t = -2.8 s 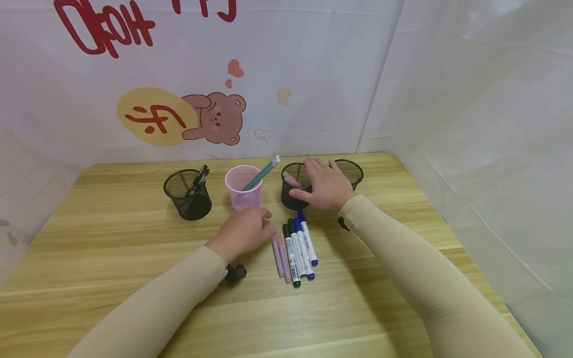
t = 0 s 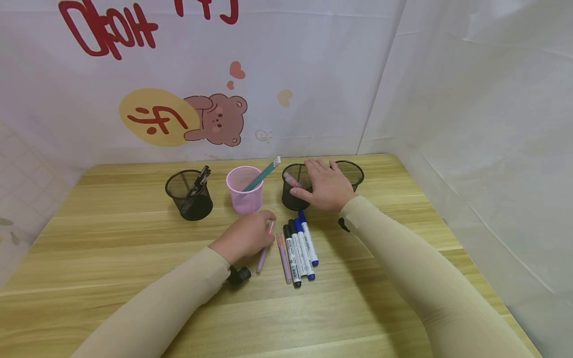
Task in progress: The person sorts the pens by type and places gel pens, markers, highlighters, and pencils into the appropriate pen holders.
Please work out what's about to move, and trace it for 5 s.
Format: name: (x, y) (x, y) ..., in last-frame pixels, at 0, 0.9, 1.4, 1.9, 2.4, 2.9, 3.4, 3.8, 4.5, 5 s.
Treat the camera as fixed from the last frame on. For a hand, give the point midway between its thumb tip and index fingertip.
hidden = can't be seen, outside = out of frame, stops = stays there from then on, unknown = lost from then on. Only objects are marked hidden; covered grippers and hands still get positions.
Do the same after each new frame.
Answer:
pink and lilac highlighter: (266, 248) (270, 236) (272, 222) (271, 211) (270, 203) (268, 193) (266, 179) (267, 171) (269, 167) (274, 170)
left hand: (275, 228) (278, 214) (277, 202) (273, 192) (269, 186) (263, 177) (256, 166) (254, 160) (259, 159) (265, 163)

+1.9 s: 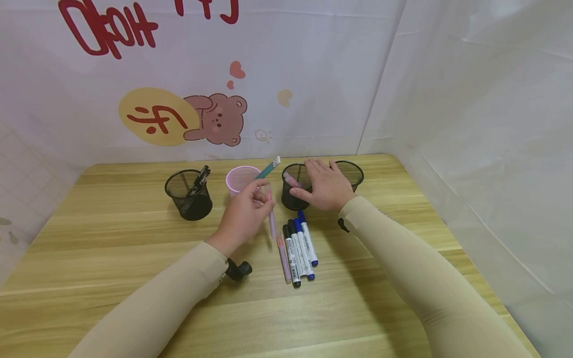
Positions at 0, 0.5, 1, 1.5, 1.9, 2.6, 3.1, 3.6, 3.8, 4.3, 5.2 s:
pink and lilac highlighter: (270, 211) (269, 203) (267, 193) (266, 179) (267, 171) (269, 167) (274, 170) (277, 173) (279, 174) (283, 177) (299, 178)
left hand: (273, 192) (268, 185) (263, 177) (256, 166) (254, 160) (259, 159) (265, 163) (269, 165) (270, 165) (274, 168) (279, 177)

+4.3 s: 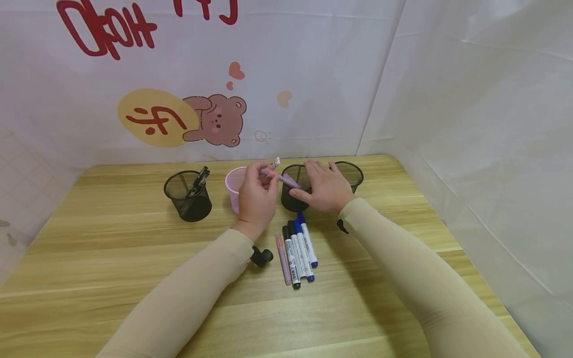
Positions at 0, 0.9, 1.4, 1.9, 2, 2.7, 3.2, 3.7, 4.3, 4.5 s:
pink and lilac highlighter: (282, 178) (298, 179) stops
left hand: (273, 169) (279, 178) (278, 182) (282, 192) (284, 197) (282, 231) (283, 239) (284, 240) (283, 243) (281, 244)

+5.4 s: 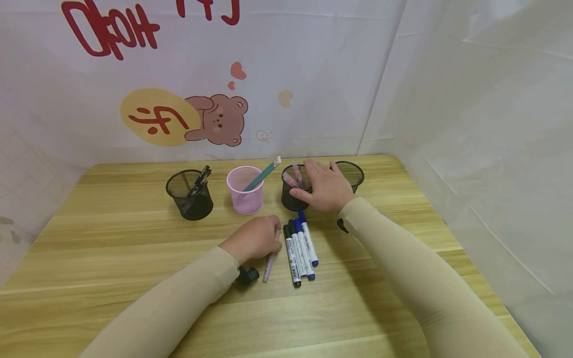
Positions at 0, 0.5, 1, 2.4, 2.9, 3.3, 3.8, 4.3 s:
pink and lilac highlighter: (271, 257) (272, 252) (274, 245) (276, 219) (277, 210) (276, 199) (273, 189) (269, 180)
left hand: (278, 241) (281, 233) (283, 224) (280, 200) (278, 192) (274, 183) (266, 175) (259, 168)

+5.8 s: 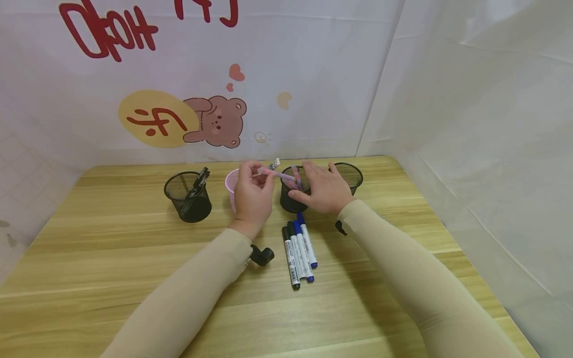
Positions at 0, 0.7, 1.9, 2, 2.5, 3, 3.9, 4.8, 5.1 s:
pink and lilac highlighter: (279, 175) (285, 180) (300, 185) stops
left hand: (268, 169) (277, 172) (281, 186) (282, 191) (287, 219) (286, 227) (287, 238) stops

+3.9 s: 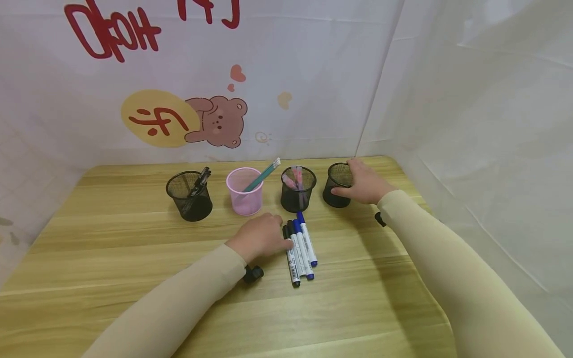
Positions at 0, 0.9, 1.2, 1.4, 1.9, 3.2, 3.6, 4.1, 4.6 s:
white marker with black cap: (291, 257) (290, 256) (288, 255) (284, 255) (281, 255) (281, 235) (287, 221) (295, 203) (299, 177)
left hand: (287, 237) (290, 239) (288, 239) (287, 238) (285, 236) (288, 210) (290, 199) (289, 182) (288, 162)

